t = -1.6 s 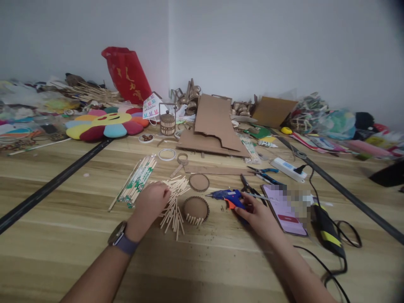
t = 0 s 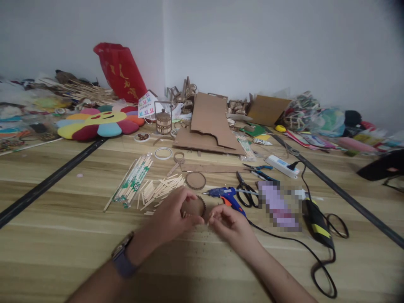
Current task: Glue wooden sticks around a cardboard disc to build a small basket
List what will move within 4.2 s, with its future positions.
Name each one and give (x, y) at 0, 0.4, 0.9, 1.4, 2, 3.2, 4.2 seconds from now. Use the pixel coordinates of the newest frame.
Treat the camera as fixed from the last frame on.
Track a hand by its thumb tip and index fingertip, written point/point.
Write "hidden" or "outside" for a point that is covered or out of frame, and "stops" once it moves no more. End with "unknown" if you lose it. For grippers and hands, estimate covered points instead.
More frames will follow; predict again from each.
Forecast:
short wooden stick: (209, 221) (203, 218) (201, 220) (200, 221) (201, 220) hidden hidden
left hand: (204, 220)/(197, 204) (192, 226)/(198, 196) (192, 224)/(199, 196) (191, 224)/(199, 197) (192, 224)/(199, 199) (188, 220)/(197, 193) (187, 215)/(193, 187)
right hand: (206, 219)/(210, 221) (205, 218)/(204, 221) (204, 220)/(203, 223) (204, 220)/(202, 223) (204, 220)/(201, 223) (212, 211)/(210, 209) (232, 198)/(233, 200)

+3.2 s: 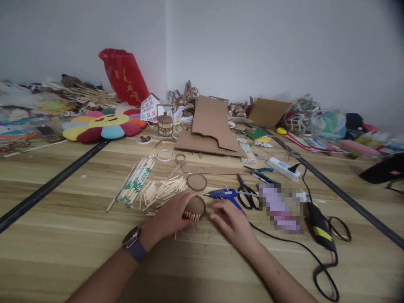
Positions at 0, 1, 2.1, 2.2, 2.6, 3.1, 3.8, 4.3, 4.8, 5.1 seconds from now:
blue hot glue gun: (228, 195) (228, 191) (226, 218) (225, 218) (224, 219) (223, 219) (225, 213) (225, 196) (227, 194) (228, 193)
left hand: (189, 222)/(198, 195) (188, 216)/(194, 188) stops
right hand: (213, 213)/(211, 211) (232, 200)/(234, 202) (216, 226)/(213, 221) (216, 226)/(213, 223) (215, 227)/(213, 222) (214, 226)/(214, 225) (216, 219)/(215, 216) (225, 206)/(228, 205) (233, 202)/(232, 198) (232, 201)/(232, 196)

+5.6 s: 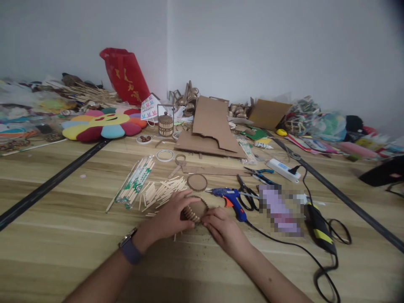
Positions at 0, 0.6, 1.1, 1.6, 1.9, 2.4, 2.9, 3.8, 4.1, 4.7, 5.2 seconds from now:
short wooden stick: hidden hidden hidden (206, 212) (214, 220) (214, 212) (212, 210) (200, 223) stops
left hand: (191, 223)/(200, 201) (169, 189)/(168, 199) (161, 197)/(165, 203) (205, 217)/(208, 213) (202, 219)/(203, 200) (186, 222)/(199, 195) (191, 226)/(199, 200) stops
right hand: (206, 221)/(200, 223) (208, 221)/(201, 221) (207, 223)/(201, 224) (212, 219)/(208, 213) (216, 216)/(214, 218) (215, 210)/(214, 212) (212, 209)/(211, 211) (203, 224)/(198, 223) stops

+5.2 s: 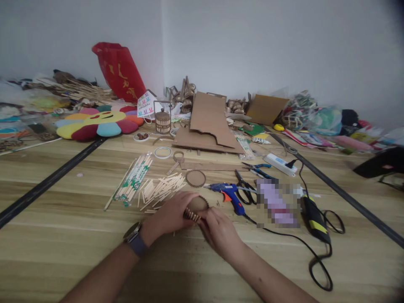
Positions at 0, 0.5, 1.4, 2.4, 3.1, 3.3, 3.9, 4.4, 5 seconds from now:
blue hot glue gun: (229, 189) (229, 189) (229, 191) (234, 211) (227, 224) stops
left hand: (190, 220)/(200, 196) (191, 220)/(200, 195) (190, 220)/(200, 189) (188, 216)/(196, 185) stops
right hand: (201, 218)/(197, 218) (201, 219)/(197, 209) (231, 199)/(232, 198) (221, 219)/(220, 216) (215, 229)/(215, 230) (214, 230)/(214, 232) stops

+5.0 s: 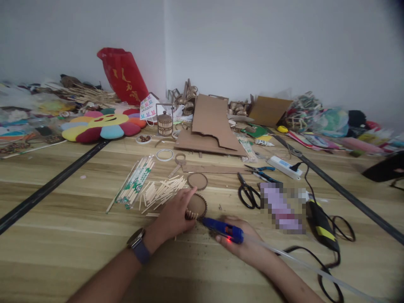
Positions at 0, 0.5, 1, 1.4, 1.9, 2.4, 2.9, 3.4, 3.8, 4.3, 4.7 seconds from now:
blue hot glue gun: (227, 231) (237, 209) (232, 205) stops
cardboard disc basket with glued sticks: (196, 207) (196, 207) (199, 212) (199, 212) (199, 215) (201, 221) (200, 220) (200, 218) (199, 218) (198, 213) (198, 213)
short wooden stick: hidden hidden hidden hidden hidden hidden hidden hidden (191, 183) (211, 217) (204, 227)
left hand: (190, 219)/(197, 188) (192, 222)/(197, 189) (192, 229)/(197, 191) (193, 232)/(198, 198) (193, 232)/(196, 207) (196, 244)/(199, 211) (195, 242)/(199, 210) (196, 238)/(198, 209) (196, 238)/(198, 209) (198, 231)/(197, 201) (198, 232)/(199, 200)
right hand: (215, 235)/(218, 238) (227, 212)/(227, 217) unknown

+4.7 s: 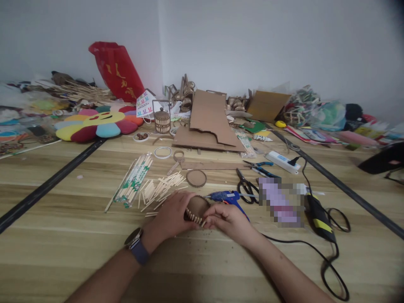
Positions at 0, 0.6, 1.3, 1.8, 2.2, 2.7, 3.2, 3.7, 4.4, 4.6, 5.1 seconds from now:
blue hot glue gun: (229, 198) (229, 198) (229, 198) (229, 198) (229, 198) (229, 198) (229, 198) (229, 198) (229, 198) (229, 197) (239, 189)
left hand: (198, 228)/(198, 196) (198, 228)/(198, 196) (199, 228)/(198, 196) (200, 228)/(198, 196) (201, 228)/(198, 196) (198, 227)/(198, 197) (198, 227)/(198, 197) (197, 226)/(198, 194) (199, 224)/(201, 187) (197, 222)/(201, 187) (194, 220)/(198, 185)
right hand: (203, 217)/(205, 222) (204, 219)/(204, 226) (203, 220)/(204, 224) (201, 227)/(197, 217) (202, 223)/(196, 217) (201, 223)/(195, 215) (201, 223)/(195, 216) (204, 223)/(194, 214) (233, 206)/(238, 208) (234, 210)/(235, 208) (233, 204)/(235, 200)

